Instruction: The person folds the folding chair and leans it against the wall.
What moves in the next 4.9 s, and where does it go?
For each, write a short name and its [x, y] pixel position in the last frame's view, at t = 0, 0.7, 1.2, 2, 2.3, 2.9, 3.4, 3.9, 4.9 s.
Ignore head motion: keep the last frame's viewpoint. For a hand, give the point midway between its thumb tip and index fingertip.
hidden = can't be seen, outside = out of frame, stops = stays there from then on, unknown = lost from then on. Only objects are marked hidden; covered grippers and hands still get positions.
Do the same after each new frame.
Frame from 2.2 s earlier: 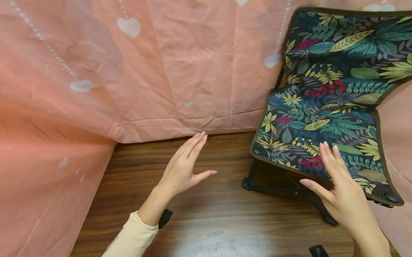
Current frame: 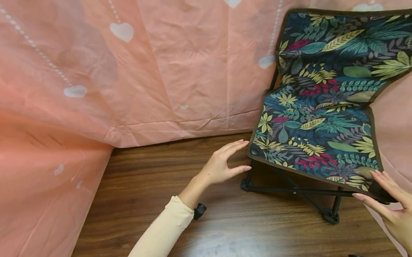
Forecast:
left hand: [253, 156] [264, 158] stops
right hand: [372, 183] [375, 192] [374, 186] [378, 186] [377, 188] [377, 187] [376, 189] stops

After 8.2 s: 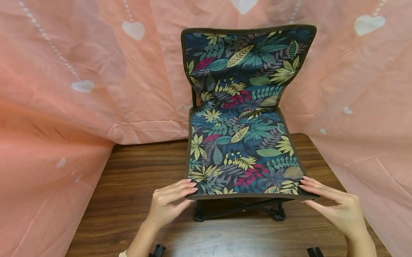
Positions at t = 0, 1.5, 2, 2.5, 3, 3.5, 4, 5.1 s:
left hand: [198, 194] [200, 195] [199, 194] [198, 195] [198, 196] [201, 192] [203, 189] [206, 176]
right hand: [306, 193] [307, 195] [309, 195] [310, 195] [310, 196] [306, 193] [306, 191] [303, 177]

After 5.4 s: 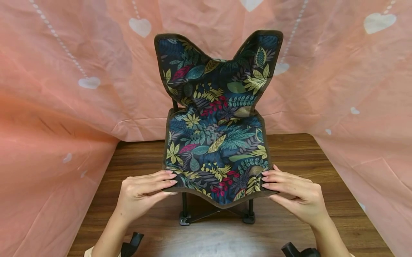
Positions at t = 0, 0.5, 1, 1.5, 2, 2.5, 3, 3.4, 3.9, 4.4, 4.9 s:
leaf-patterned folding chair: [217, 124] [218, 122] [221, 121] [217, 118] [219, 117] stops
left hand: [177, 188] [183, 175] [193, 170] [195, 156] [208, 148] [219, 141] [222, 139] [223, 138] stops
right hand: [271, 192] [269, 180] [270, 174] [250, 162] [248, 153] [245, 144] [244, 141] stops

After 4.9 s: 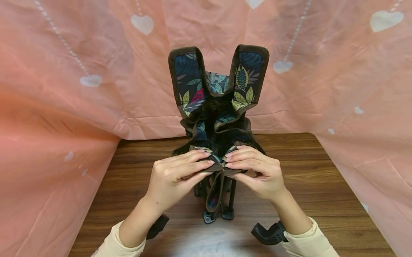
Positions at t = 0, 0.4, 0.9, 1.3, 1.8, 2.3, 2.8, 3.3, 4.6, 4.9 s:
left hand: [215, 167] [215, 168] [203, 167] [187, 166] [181, 176] [197, 191] [207, 205] [207, 204] [211, 200] [211, 200]
right hand: [233, 171] [233, 171] [239, 173] [255, 170] [261, 179] [236, 197] [230, 201] [228, 200] [229, 196] [229, 196]

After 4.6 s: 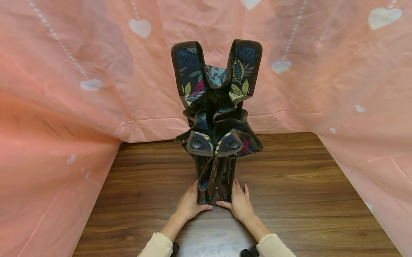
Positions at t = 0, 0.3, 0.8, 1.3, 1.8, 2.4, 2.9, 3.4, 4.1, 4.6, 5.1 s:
leaf-patterned folding chair: [216, 121] [216, 120] [215, 119] [215, 118] [215, 118] [215, 116] [215, 114] [215, 113] [214, 112] stops

